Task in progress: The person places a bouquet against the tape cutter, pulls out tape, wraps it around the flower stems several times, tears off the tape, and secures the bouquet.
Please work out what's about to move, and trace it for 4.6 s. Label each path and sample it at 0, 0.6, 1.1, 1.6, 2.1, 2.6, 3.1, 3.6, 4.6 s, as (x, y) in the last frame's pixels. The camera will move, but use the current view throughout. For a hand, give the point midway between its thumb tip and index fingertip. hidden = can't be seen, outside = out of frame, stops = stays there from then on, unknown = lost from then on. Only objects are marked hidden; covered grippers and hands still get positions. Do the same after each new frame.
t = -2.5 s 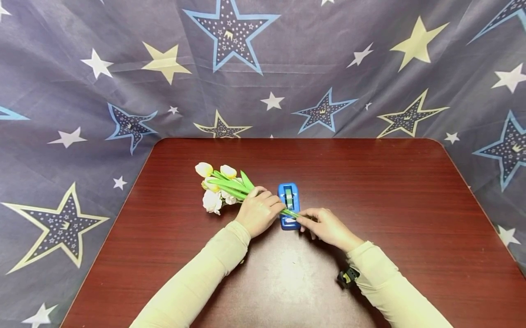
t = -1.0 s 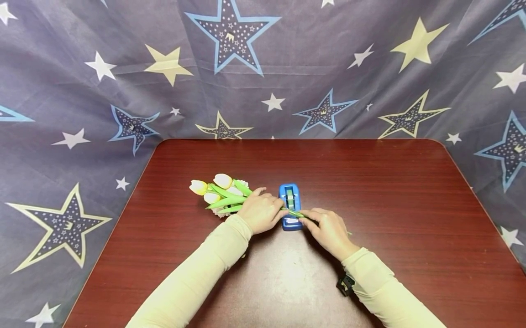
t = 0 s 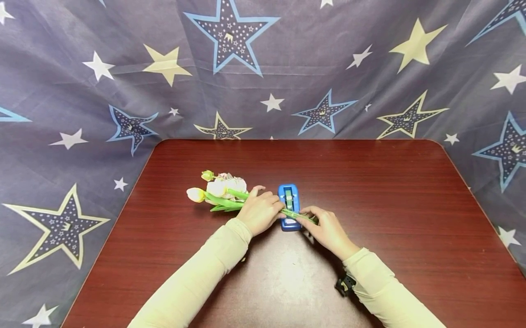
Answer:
bouquet of white and yellow flowers: (240, 200) (241, 199) (243, 200) (242, 199) (242, 201) (239, 208) (238, 214) (238, 217) (242, 211)
left hand: (277, 212) (279, 212) (278, 213) (279, 213) (276, 216) (276, 220) (277, 227) stops
right hand: (291, 215) (291, 220) (293, 226) (291, 220) (292, 222) (297, 227) (296, 231) (297, 236) (291, 235)

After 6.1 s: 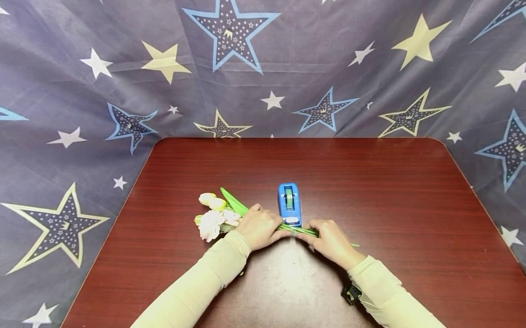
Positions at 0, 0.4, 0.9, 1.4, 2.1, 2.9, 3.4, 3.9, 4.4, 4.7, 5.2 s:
bouquet of white and yellow flowers: (238, 218) (238, 222) (238, 225) (239, 227) (242, 229) stops
left hand: (276, 231) (278, 231) (278, 233) (279, 230) (288, 225) stops
right hand: (292, 235) (293, 236) (293, 236) (293, 235) (294, 235) (294, 233) (295, 225) (294, 213) stops

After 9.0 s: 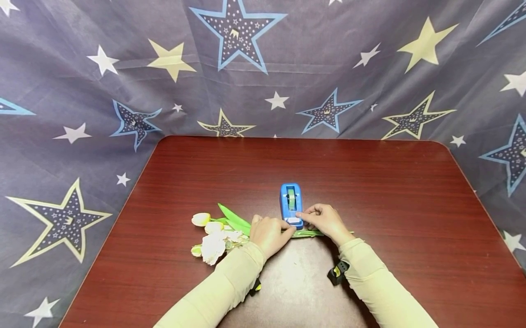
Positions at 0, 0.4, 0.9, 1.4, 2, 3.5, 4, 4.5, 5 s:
bouquet of white and yellow flowers: (244, 231) (244, 231) (244, 231) (244, 230) (242, 225) (239, 214) (238, 211) (242, 197) (252, 184)
left hand: (287, 226) (288, 227) (289, 229) (288, 230) (286, 231) (279, 223) (275, 218) (277, 208) (268, 196)
right hand: (294, 215) (297, 215) (300, 224) (301, 228) (299, 232) (283, 241) (277, 240) (272, 236) (270, 229)

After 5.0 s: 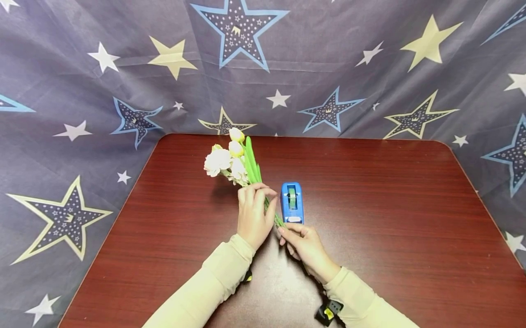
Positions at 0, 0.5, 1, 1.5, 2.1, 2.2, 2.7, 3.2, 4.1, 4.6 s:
bouquet of white and yellow flowers: (253, 183) (258, 187) (263, 188) (264, 190) (263, 192) (263, 192) (265, 192) (264, 194) (263, 198) (260, 198)
left hand: (269, 195) (251, 191) (265, 197) (268, 201) (265, 204) (266, 203) (263, 203) (261, 206) (259, 207) (254, 202)
right hand: (271, 228) (269, 228) (270, 224) (268, 228) (262, 235) (262, 236) (266, 237) (266, 240) (267, 242) (264, 244)

